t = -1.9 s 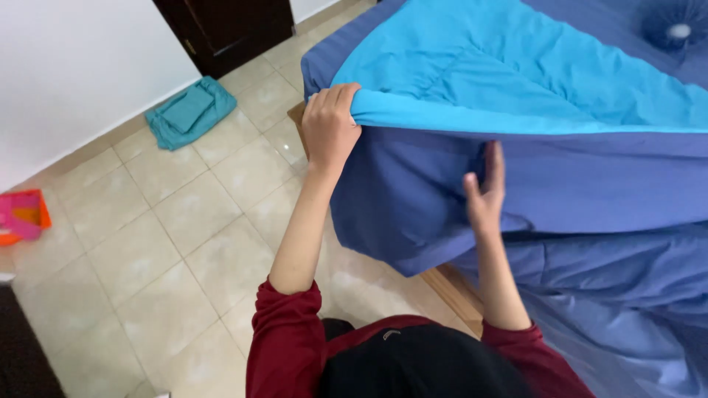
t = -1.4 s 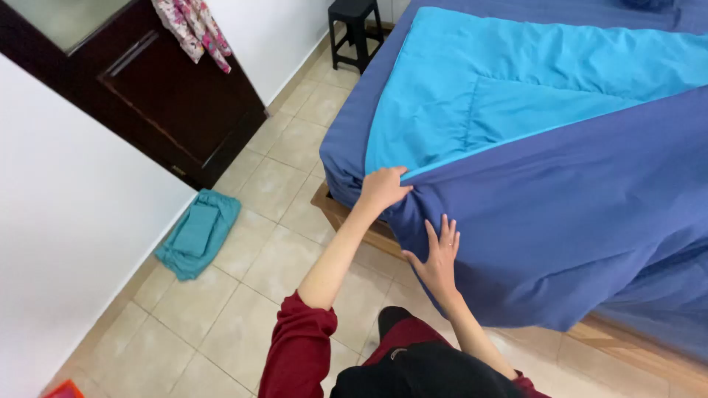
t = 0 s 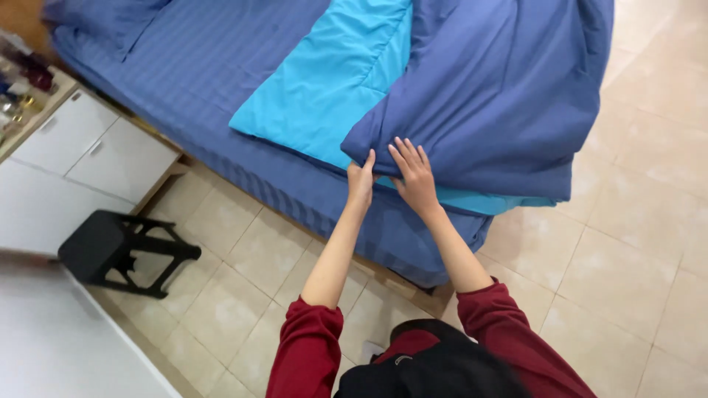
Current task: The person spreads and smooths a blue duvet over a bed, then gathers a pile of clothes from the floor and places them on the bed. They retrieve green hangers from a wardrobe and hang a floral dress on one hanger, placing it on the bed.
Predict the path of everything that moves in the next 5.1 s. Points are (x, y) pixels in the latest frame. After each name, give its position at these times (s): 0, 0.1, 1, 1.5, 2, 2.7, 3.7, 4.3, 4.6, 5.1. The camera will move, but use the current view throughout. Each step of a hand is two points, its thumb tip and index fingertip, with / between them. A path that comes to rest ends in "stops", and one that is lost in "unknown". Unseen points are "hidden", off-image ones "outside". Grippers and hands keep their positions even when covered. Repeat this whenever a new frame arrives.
blue and turquoise duvet: (476, 94) (464, 86) (406, 67) (426, 91) (418, 88) (422, 65) (431, 59) (421, 81) (433, 80) (411, 88)
left hand: (370, 151)/(372, 148) (374, 145)/(376, 141) (233, 62)/(239, 52) (256, 133)/(258, 133) (270, 135)/(275, 134) (255, 109)/(248, 107) (246, 86)/(239, 87) (242, 111)/(244, 119) (242, 113)/(235, 114) (242, 90)/(226, 77)
right hand: (397, 177)/(391, 146) (414, 174)/(412, 140) (418, 179)/(413, 150) (375, 203)/(374, 184) (382, 208)/(398, 186) (491, 224)/(520, 239) (586, 229)/(594, 199) (510, 261)/(535, 268) (533, 297)/(542, 289) (495, 191)/(504, 180)

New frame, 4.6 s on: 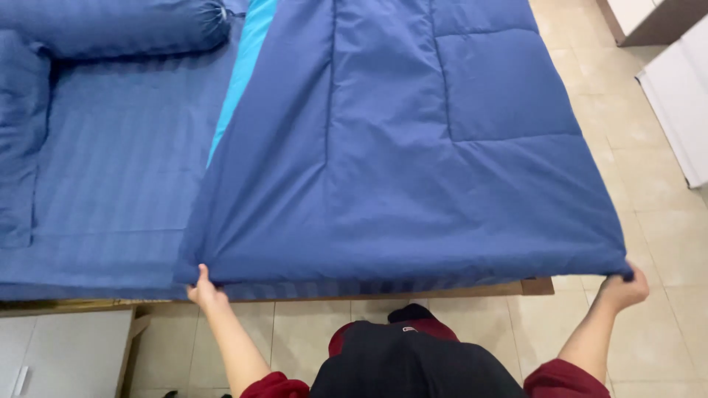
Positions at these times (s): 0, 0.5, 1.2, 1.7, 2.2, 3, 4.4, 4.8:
blue and turquoise duvet: (398, 127) (383, 143) (382, 108) (364, 98) (352, 115) (357, 153) (405, 126) (387, 113)
left hand: (201, 260)/(186, 266) (201, 235)/(175, 231) (241, 139)/(247, 152) (213, 111)/(209, 115) (213, 200)/(213, 198) (187, 271)/(166, 267) (578, 222)/(541, 208) (505, 245)/(496, 246)
right hand: (620, 269)/(622, 258) (530, 198)/(533, 185) (338, 173)/(342, 162) (335, 171)/(335, 162) (335, 171)/(336, 164) (455, 247)/(465, 231) (557, 255)/(555, 247) (558, 232)/(548, 231)

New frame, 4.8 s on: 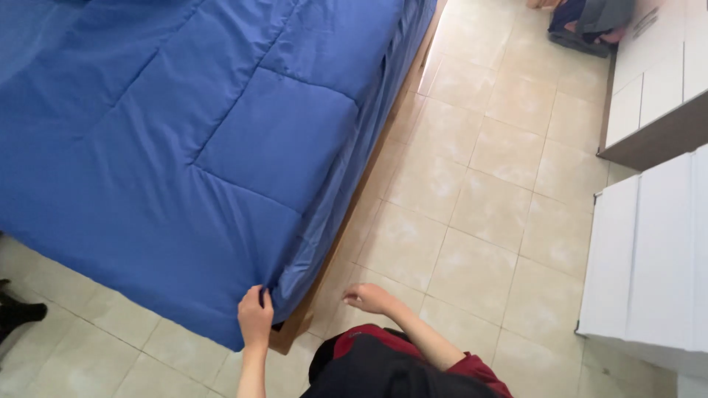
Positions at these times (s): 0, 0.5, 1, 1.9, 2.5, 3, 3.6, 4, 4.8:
blue and turquoise duvet: (199, 133) (327, 29) stops
left hand: (265, 293)/(259, 290) (316, 211)/(301, 190) (395, 107)/(389, 78) outside outside outside outside outside outside
right hand: (345, 307)/(342, 302) (404, 176)/(397, 169) (406, 93)/(390, 72) outside outside outside outside outside outside

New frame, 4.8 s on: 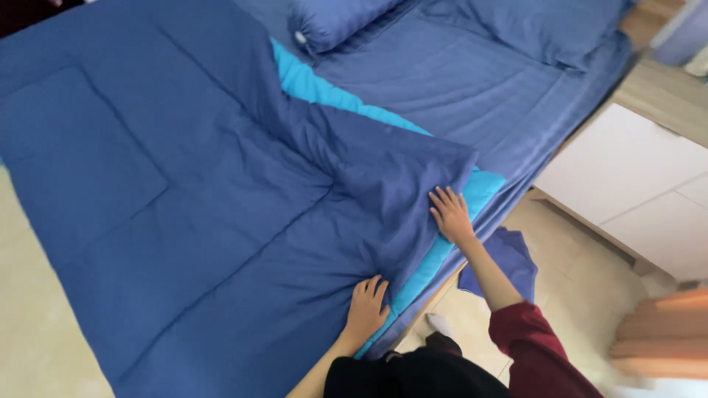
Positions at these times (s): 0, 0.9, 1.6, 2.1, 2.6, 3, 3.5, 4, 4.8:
blue and turquoise duvet: (210, 199) (266, 226) (287, 213) (284, 225) (291, 247) (247, 253) stops
left hand: (386, 304)/(383, 280) (382, 340)/(378, 314) (310, 383)/outside outside outside outside outside outside outside
right hand: (432, 208)/(432, 190) (475, 183)/(467, 173) (495, 168)/(491, 160) (476, 209)/(471, 199) (457, 245)/(456, 229) (370, 292)/(360, 276) outside outside outside

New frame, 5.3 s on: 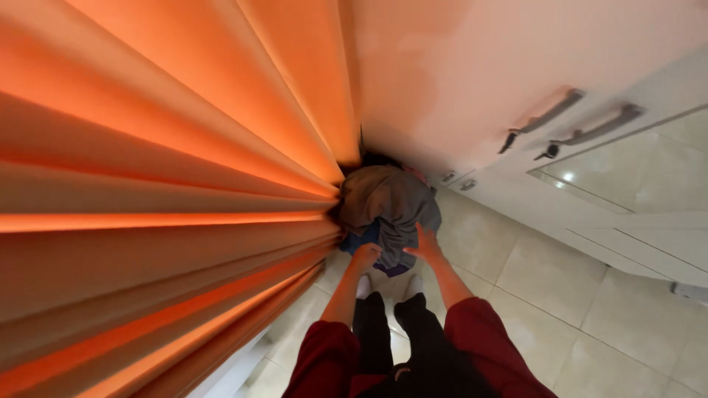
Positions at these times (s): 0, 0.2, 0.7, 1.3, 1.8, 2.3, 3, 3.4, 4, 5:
grey garment: (389, 205) (389, 205) (391, 244) (365, 254) (362, 253) (373, 281) (454, 307) (484, 367) outside outside
teal garment: (360, 238) (360, 238) (360, 238) (360, 238) (405, 183) (473, 300) outside outside outside outside
dark purple velvet garment: (393, 268) (393, 268) (393, 268) (393, 268) (408, 225) (491, 282) outside outside outside hidden
left hand: (385, 249)/(386, 246) (401, 249)/(401, 246) (376, 213)/(375, 214) (363, 271)/(360, 268) (372, 259)/(327, 248) (388, 286)/(375, 243) (488, 396)/(529, 396) outside outside outside
right hand: (405, 250)/(420, 218) (409, 214)/(415, 189) (393, 286)/(389, 287) (391, 198)/(411, 169) (431, 205)/(433, 195) (514, 330)/(516, 313) outside outside outside unknown

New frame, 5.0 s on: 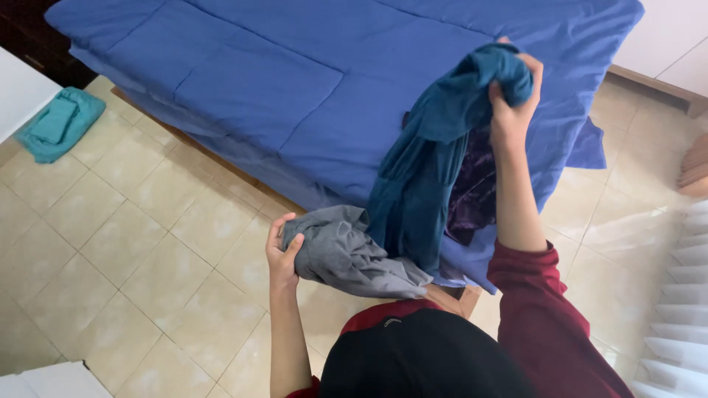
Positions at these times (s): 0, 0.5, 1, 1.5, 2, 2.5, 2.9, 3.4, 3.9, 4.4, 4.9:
grey garment: (343, 252) (370, 231) (442, 191) (447, 181) hidden hidden hidden hidden hidden hidden hidden
teal garment: (431, 155) (390, 204) (390, 204) (390, 204) hidden hidden hidden hidden hidden hidden hidden
left hand: (306, 235)/(293, 214) (384, 230)/(369, 199) (383, 258)/(375, 239) (275, 303)/(269, 294) (203, 287)/(201, 283) (140, 247)/(141, 245) (83, 222)/(86, 223) (6, 137)/(8, 137) (43, 49)/(49, 47) (59, 19)/(67, 21) outside
right hand: (481, 90)/(507, 64) (387, 242)/(378, 207) (463, 125)/(518, 91) (434, 162)/(452, 140) unknown

